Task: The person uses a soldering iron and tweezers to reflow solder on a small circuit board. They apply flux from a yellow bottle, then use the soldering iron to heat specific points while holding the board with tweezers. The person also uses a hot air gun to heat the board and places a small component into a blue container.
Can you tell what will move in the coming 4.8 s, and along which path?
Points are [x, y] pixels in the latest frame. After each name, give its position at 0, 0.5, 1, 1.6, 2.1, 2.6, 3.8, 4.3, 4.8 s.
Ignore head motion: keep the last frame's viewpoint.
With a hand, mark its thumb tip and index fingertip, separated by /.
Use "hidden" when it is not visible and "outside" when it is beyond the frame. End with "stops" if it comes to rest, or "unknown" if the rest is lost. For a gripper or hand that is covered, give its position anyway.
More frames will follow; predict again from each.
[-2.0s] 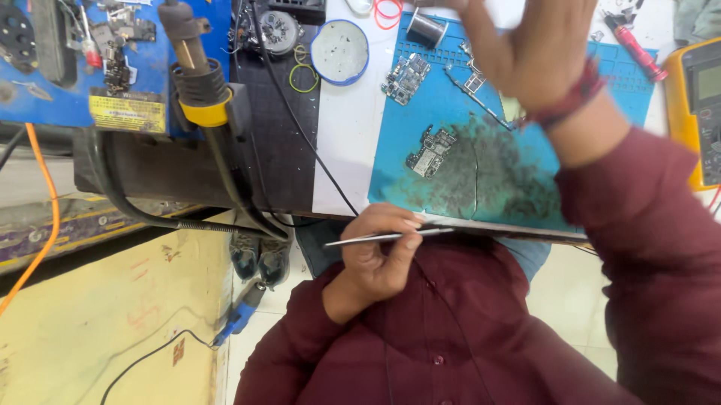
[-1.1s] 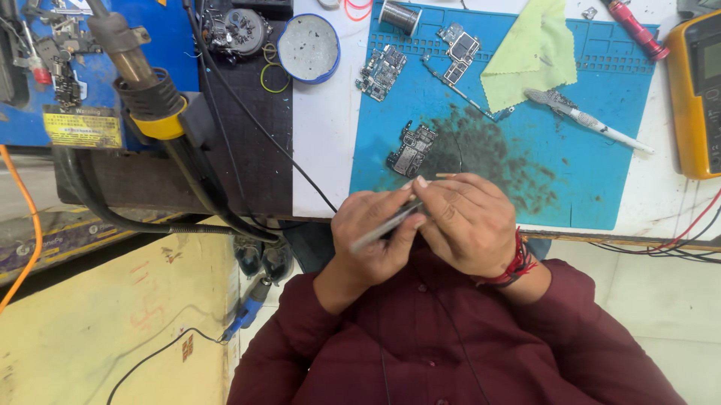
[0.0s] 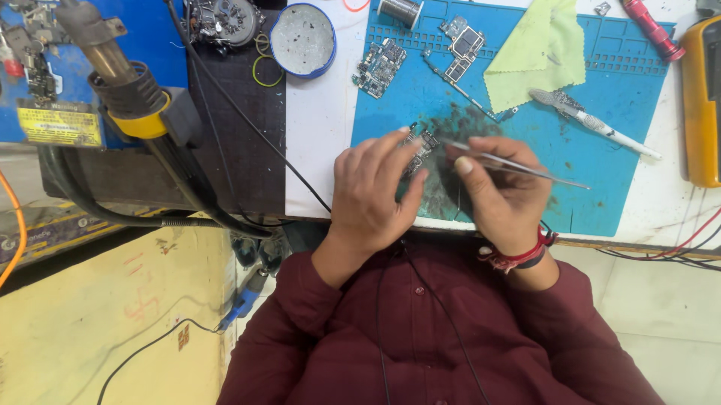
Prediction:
metal tweezers: [513, 165] [529, 172] [503, 168] [486, 180] [486, 179] [486, 180] [480, 182] stops
left hand: [421, 174]/[415, 142] [419, 176]/[408, 166] [418, 170]/[408, 149] stops
right hand: [465, 164]/[475, 144] [476, 159]/[486, 145] [455, 155]/[469, 137] [449, 157]/[457, 146] [450, 157]/[457, 145] [449, 156]/[457, 147] [442, 160]/[450, 149] stops

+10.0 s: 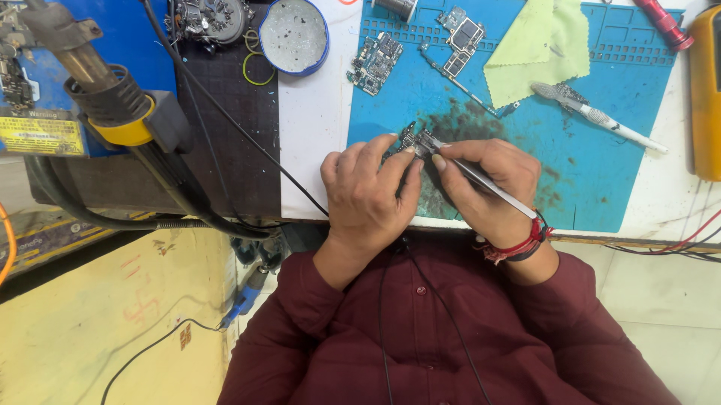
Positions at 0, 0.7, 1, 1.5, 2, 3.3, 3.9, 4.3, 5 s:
metal tweezers: [480, 178] [480, 178] [479, 177] [478, 177] [458, 208] [319, 289] [323, 150] [355, 144] [369, 147]
soldering iron: hidden hidden hidden hidden hidden hidden [580, 60] [499, 151] [513, 194]
left hand: [417, 164]/[408, 151] [416, 165]/[407, 151] [416, 165]/[407, 151] [416, 164]/[407, 151] [410, 183]/[431, 166] [371, 256]/[354, 234] [375, 149]/[366, 136] [398, 143]/[390, 134] [408, 145]/[398, 141]
right hand: [441, 159]/[449, 150] [440, 159]/[448, 149] [440, 159]/[449, 150] [442, 158]/[448, 150] [419, 192]/[438, 184] unknown

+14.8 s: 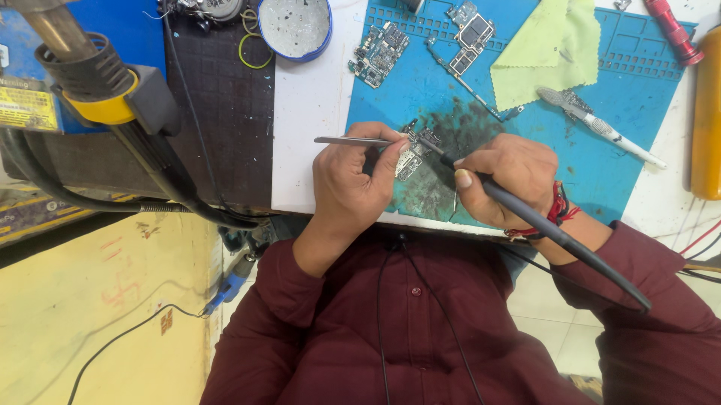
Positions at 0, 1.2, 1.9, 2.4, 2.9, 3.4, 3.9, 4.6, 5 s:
soldering iron: [505, 198] [520, 186] [521, 181] [531, 176] [524, 180] [532, 162] [537, 145] [535, 138] [541, 141]
right hand: [458, 166]/[469, 165] [467, 155]/[477, 157] [468, 153]/[478, 157] [478, 145]/[485, 153] [468, 151]/[479, 157] [478, 137]/[478, 147] [484, 127]/[479, 140] [484, 124]/[477, 137] [490, 124]/[485, 139]

